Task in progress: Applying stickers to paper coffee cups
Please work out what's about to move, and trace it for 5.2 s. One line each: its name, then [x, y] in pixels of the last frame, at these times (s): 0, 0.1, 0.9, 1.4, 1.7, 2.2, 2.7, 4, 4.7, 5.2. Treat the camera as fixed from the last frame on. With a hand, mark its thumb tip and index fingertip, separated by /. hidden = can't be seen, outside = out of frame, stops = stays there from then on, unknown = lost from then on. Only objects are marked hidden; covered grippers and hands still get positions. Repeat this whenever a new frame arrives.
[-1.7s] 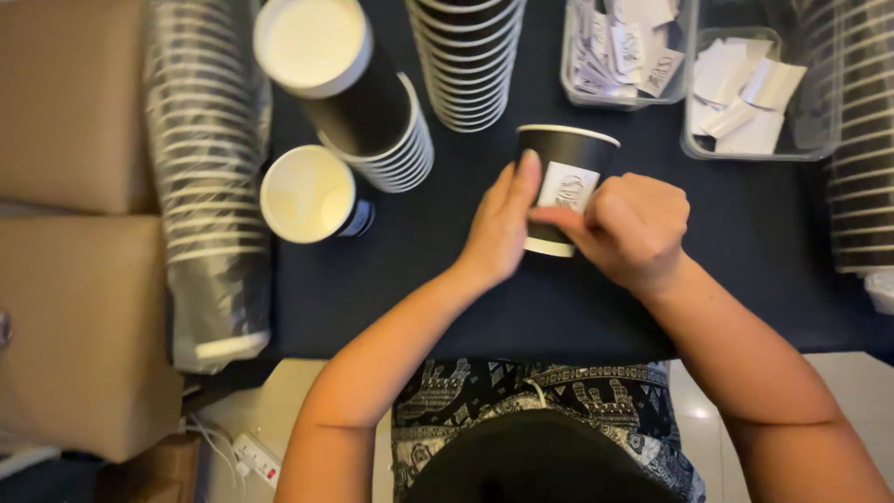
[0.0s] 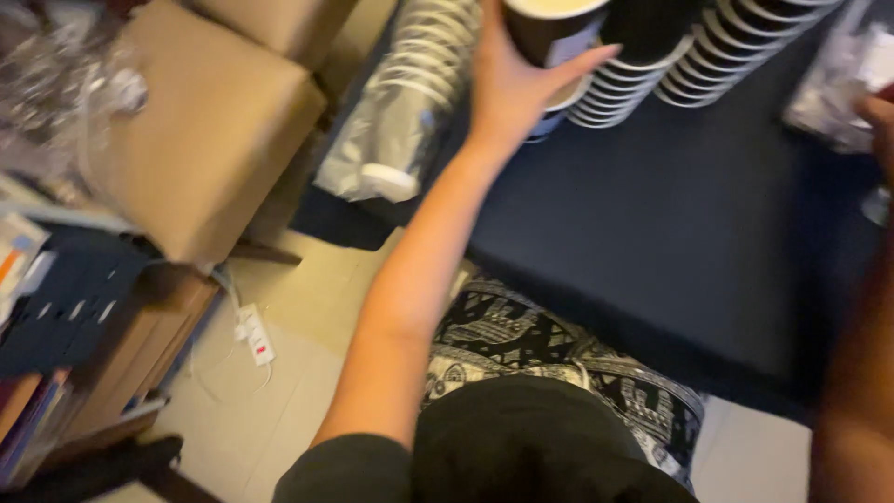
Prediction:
black paper cup: [555, 25] [531, 27] [543, 74] stops
white MC logo sticker: hidden hidden [780, 138] [751, 169] [747, 153] [738, 147] [740, 148] [769, 165] [809, 172] [813, 138]
white sticker backing paper: hidden hidden hidden hidden hidden hidden hidden [764, 167] outside outside
left hand: [609, 53]/outside [598, 59]/outside [770, 136]/[801, 117] [747, 189]/[739, 177] [731, 149]/[753, 157] [760, 165]/[765, 132] [765, 166]/[765, 132] [768, 152]/[770, 158] [800, 196]/[816, 175] [815, 326]/[873, 255]
right hand: [849, 101]/[853, 105] [845, 91]/outside [772, 157]/[797, 136] [773, 159]/[788, 145] [769, 172]/[774, 168] [756, 182]/[759, 175] [761, 180]/[763, 175] [782, 178]/[784, 180] [824, 191]/[814, 197] [837, 147]/[830, 162]

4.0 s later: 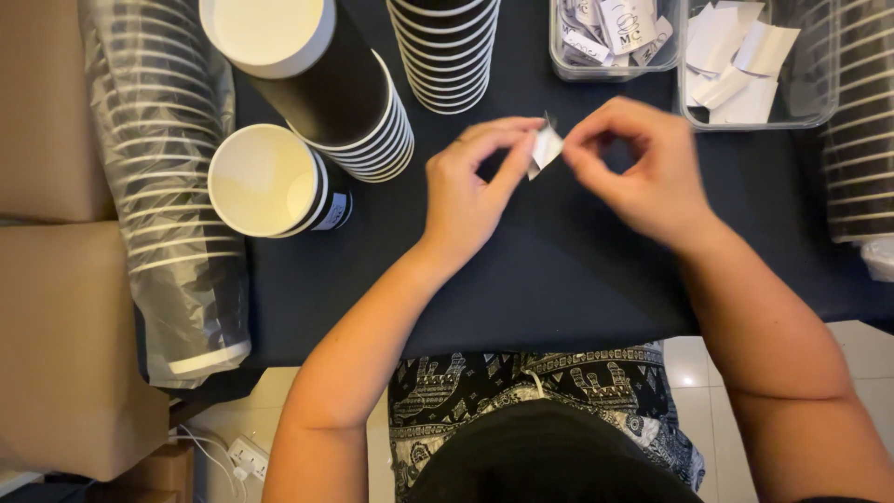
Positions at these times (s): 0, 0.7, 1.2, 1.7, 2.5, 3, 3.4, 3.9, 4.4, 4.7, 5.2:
black paper cup: [298, 59] [298, 59] [298, 59] [298, 59] [298, 59] [435, 64] [521, 67] [606, 70] [550, 122] [539, 154] [560, 166]
black paper cup: hidden hidden hidden hidden hidden hidden [376, 100] [373, 53] stops
short stack of upside-down black cups: [349, 122] [349, 122] [349, 122] [349, 122] [349, 122] [349, 122] [390, 116] [397, 114] stops
white MC logo sticker: [543, 147] [567, 154] [573, 95] [582, 89] [529, 84] [652, 16] outside outside [754, 1] [760, 22] [632, 176]
white sticker backing paper: [550, 140] [725, 41] stops
left hand: [529, 143]/[537, 145] [563, 192]/[553, 178] [596, 379]/[605, 290] [474, 301]/[541, 305] [398, 123]/[205, 35] [457, 192]/[335, 179] [459, 118]/[320, 63] [610, 191]/[542, 106] [549, 151]/[541, 95] [507, 159]/[587, 121] [543, 128]/[534, 118]
right hand: [566, 148]/[568, 151] [600, 153]/[597, 161] [597, 96]/[601, 109] [599, 87]/[606, 98] [531, 175]/[569, 105] unknown

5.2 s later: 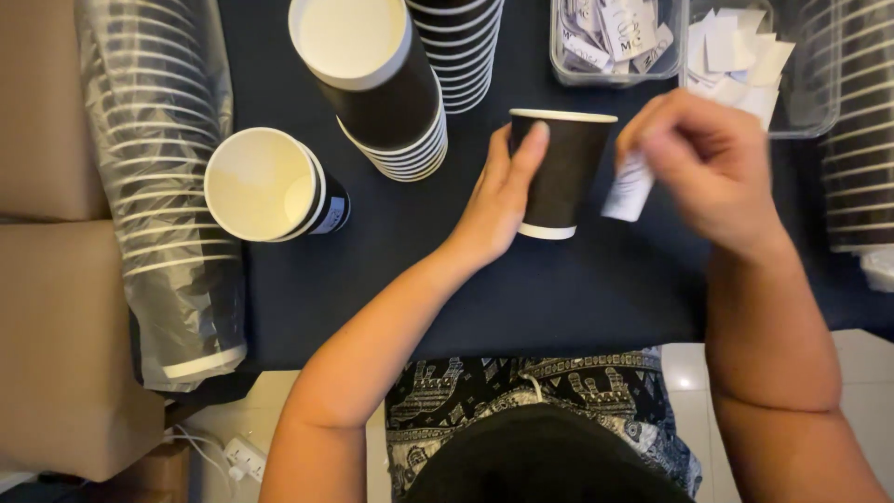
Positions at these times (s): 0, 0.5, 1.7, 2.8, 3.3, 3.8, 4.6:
black paper cup: [557, 173] [562, 180] [567, 168] [552, 175] [555, 189] [75, 190] [245, 182]
white MC logo sticker: [630, 187] [579, 191] [573, 174] [559, 175] [546, 208] [226, 220] hidden
left hand: [540, 137]/[531, 124] [519, 129]/[558, 130] [544, 149]/[559, 136] [525, 141]/[526, 129] [507, 144]/[528, 120] [247, 233]/[104, 193] [477, 358]/[419, 324]
right hand: [645, 137]/[643, 156] [574, 165]/[613, 175] [570, 161]/[635, 134] [535, 179]/[583, 205] [672, 68]/[696, 118] [626, 51]/[630, 5] [615, 70]/[629, 42]

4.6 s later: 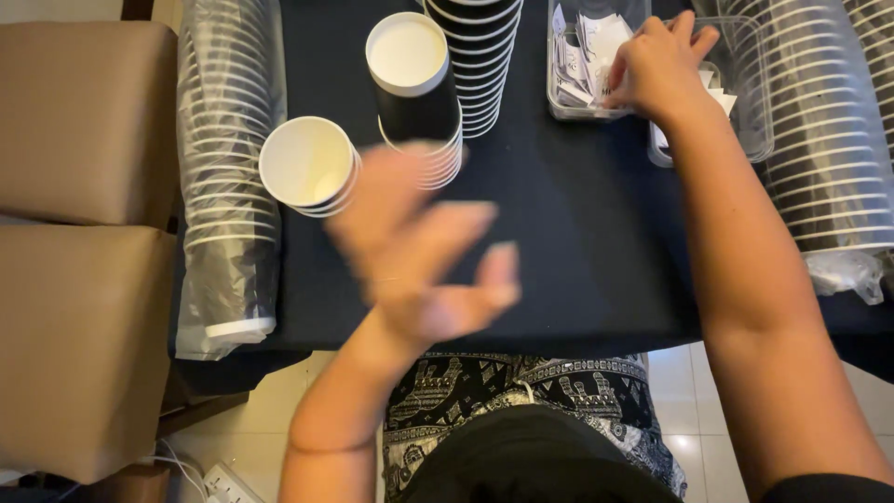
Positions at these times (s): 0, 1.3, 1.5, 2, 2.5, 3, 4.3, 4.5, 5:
white MC logo sticker: hidden [520, 153] [521, 151] [524, 152] [524, 151] [525, 152] [530, 151] [541, 165] [527, 132]
white sticker backing paper: hidden hidden hidden hidden hidden hidden hidden [559, 146] [706, 68]
left hand: [493, 249]/[456, 218] [539, 170]/[524, 151] [538, 169]/[524, 159] [545, 168]/[531, 141] [545, 167]/[532, 139] [545, 166]/[532, 138] [547, 168]/[540, 144] [553, 172]/[547, 162] [500, 140]/[505, 149]
right hand: [601, 110]/[612, 88] [545, 178]/[544, 168] [544, 176]/[540, 169] [551, 174]/[547, 169] [553, 173]/[547, 170] [553, 173]/[549, 170] [554, 172]/[551, 170] [550, 175]/[550, 171] [737, 80]/[730, 86]

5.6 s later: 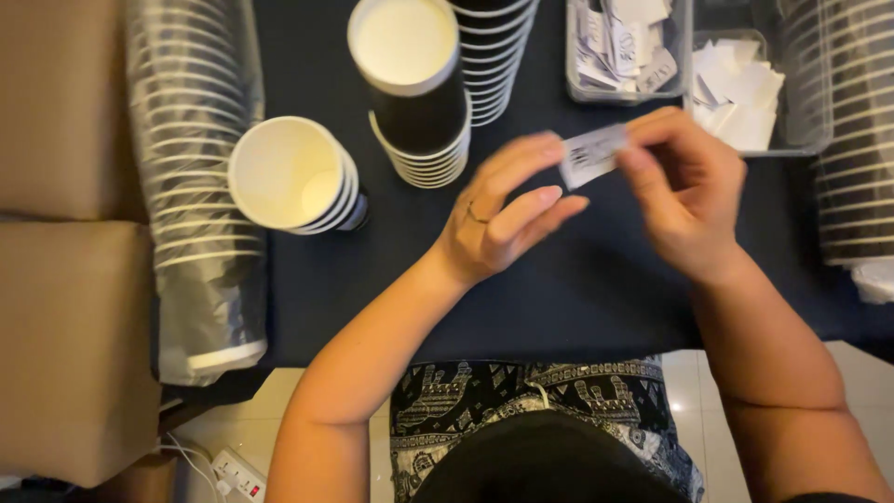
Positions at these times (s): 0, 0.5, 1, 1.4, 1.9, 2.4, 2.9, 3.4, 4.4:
black paper cup: [409, 67] [409, 67] [484, 104] [805, 38] [607, 101] [560, 171] [556, 186] [582, 195] [574, 196]
short stack of upside-down black cups: [420, 126] [407, 99] [472, 143] [453, 122] stops
white MC logo sticker: [592, 155] outside outside [520, 31] [633, 67] [714, 94] [671, 173] [693, 209] [594, 203]
left hand: [576, 206]/[541, 195] [425, 103]/[340, 89] [529, 152]/[440, 98] [496, 139]/[400, 94] [594, 223]/[554, 145] [535, 151]/[568, 147] [537, 156]/[562, 144] [536, 158]/[555, 147] [562, 175]/[563, 153]
right hand: [629, 146]/[630, 151] [374, 113]/outside [433, 106]/outside [845, 14]/outside [715, 16]/outside [742, 90]/[735, 91] [689, 131]/[674, 159] [731, 170]/[675, 197] [604, 180]/[620, 190]

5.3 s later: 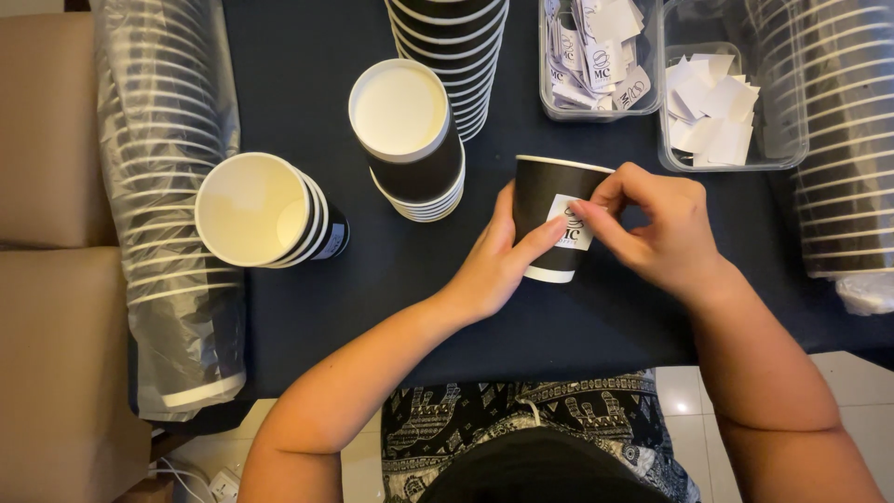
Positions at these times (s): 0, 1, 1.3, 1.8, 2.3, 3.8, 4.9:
black paper cup: [557, 218] [538, 211] [539, 211] [546, 216] [491, 252] [244, 200] [244, 200]
white MC logo sticker: [570, 224] [549, 217] [551, 220] [552, 216] hidden hidden hidden
left hand: [567, 226]/[539, 177] [506, 197]/[510, 171] [513, 197]/[507, 166] [514, 197]/[532, 189] [515, 327]/[428, 223] [546, 182]/[550, 161] [559, 194]/[544, 157]
right hand: [576, 202]/[597, 213] [552, 204]/[601, 224] [545, 220]/[608, 227] [566, 197]/[604, 217] [644, 70]/[648, 62] [555, 198]/[560, 141] [571, 197]/[566, 190]

